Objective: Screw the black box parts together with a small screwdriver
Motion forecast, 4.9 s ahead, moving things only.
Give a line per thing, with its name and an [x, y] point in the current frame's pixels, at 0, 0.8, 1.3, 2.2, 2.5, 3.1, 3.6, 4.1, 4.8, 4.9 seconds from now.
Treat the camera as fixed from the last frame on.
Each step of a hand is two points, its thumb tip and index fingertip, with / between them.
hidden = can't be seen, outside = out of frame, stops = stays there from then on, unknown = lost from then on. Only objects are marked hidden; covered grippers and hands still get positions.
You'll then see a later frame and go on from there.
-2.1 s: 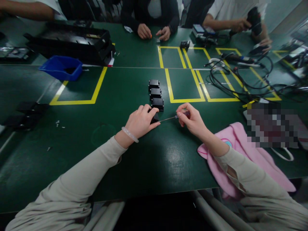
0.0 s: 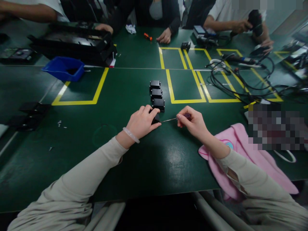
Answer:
right hand: [175, 115]/[179, 118] [175, 115]/[178, 117] [176, 114]/[176, 114] stops

